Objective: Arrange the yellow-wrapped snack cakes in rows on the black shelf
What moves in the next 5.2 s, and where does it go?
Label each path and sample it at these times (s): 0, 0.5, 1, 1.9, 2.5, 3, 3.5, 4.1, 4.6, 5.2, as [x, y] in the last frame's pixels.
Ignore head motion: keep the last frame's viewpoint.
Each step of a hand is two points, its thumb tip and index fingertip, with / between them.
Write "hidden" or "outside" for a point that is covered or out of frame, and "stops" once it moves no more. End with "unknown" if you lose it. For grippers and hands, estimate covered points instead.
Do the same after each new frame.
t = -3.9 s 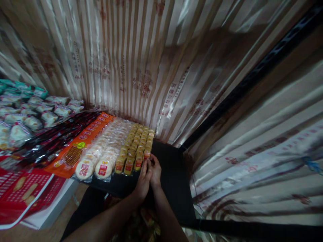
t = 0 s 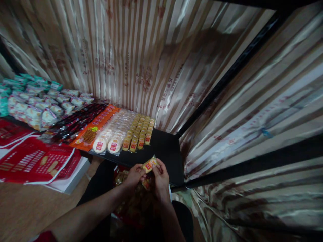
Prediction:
yellow-wrapped snack cake: [149, 165] [150, 148] [148, 144] stops
yellow-wrapped snack cake: hidden hidden hidden hidden hidden hidden hidden hidden [142, 175] [149, 158]
left hand: [147, 170]/[144, 168] [144, 164]/[148, 157] [145, 159]/[150, 152] [145, 160]/[149, 154] [139, 195]/[144, 187] [140, 183]/[144, 177] [140, 182]/[143, 175] [136, 185]/[140, 183] [139, 180]/[141, 176] [140, 171]/[145, 160]
right hand: [153, 166]/[157, 160] [153, 145]/[155, 141] [150, 144]/[152, 139] [150, 151]/[151, 147] [144, 184]/[141, 181] unknown

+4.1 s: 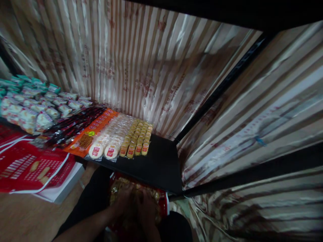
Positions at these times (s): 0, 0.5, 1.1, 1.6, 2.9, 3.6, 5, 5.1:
yellow-wrapped snack cake: hidden [140, 183] [146, 164] [146, 153] stops
left hand: [133, 193]/[137, 191] [136, 188]/[138, 184] [138, 179]/[143, 166] [139, 170]/[146, 159] [142, 166]/[145, 156] stops
right hand: [140, 194]/[138, 191] [140, 189]/[142, 180] [147, 167]/[148, 163] [147, 156]/[148, 152] [147, 154]/[148, 150] [155, 143]/[151, 139] [158, 131]/[154, 129] [157, 130]/[152, 127]

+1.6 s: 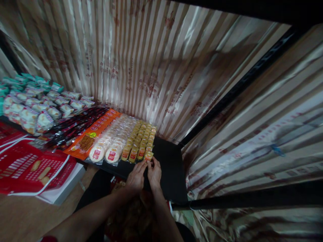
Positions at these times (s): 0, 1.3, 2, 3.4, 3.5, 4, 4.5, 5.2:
left hand: [141, 177]/[149, 164] [144, 172]/[147, 161] [145, 170]/[147, 161] [146, 170]/[148, 159] [146, 170]/[148, 159] [146, 170]/[148, 159] [146, 172]/[147, 162] [132, 213]/[130, 209]
right hand: [150, 161]/[151, 157] [150, 159]/[150, 155] [159, 148]/[155, 143] [162, 134]/[157, 131] [161, 133]/[155, 130] [160, 132]/[155, 129] [165, 161]/[161, 156] [141, 210]/[138, 204]

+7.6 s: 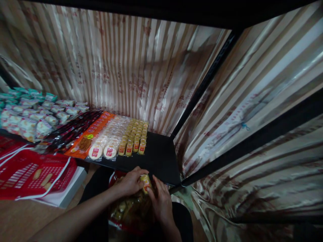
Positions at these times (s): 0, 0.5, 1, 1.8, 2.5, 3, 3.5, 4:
yellow-wrapped snack cake: [146, 184] [152, 162] [138, 152] [136, 151] stops
left hand: [142, 183]/[148, 174] [148, 163]/[150, 152] [136, 163]/[140, 154] [135, 161]/[138, 155] [134, 165]/[139, 160] unknown
right hand: [150, 188]/[152, 177] [153, 167]/[153, 162] [139, 155]/[141, 151] [141, 154]/[140, 152] [145, 156]/[142, 152] [138, 203]/[133, 197] [138, 208]/[133, 205] [139, 199]/[137, 191]

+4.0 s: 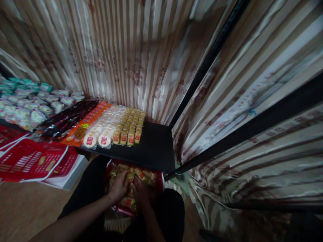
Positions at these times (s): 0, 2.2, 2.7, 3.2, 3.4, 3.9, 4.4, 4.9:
right hand: [133, 184]/[132, 177] [149, 121]/[150, 121] unknown

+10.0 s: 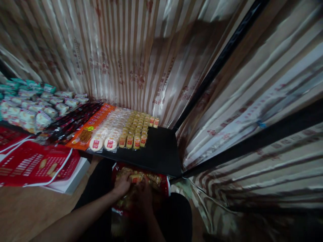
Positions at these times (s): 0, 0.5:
yellow-wrapped snack cake: [136, 179] [148, 177]
left hand: [130, 178]/[134, 174] [142, 181]/[145, 177]
right hand: [139, 183]/[141, 176] [153, 179]/[156, 172]

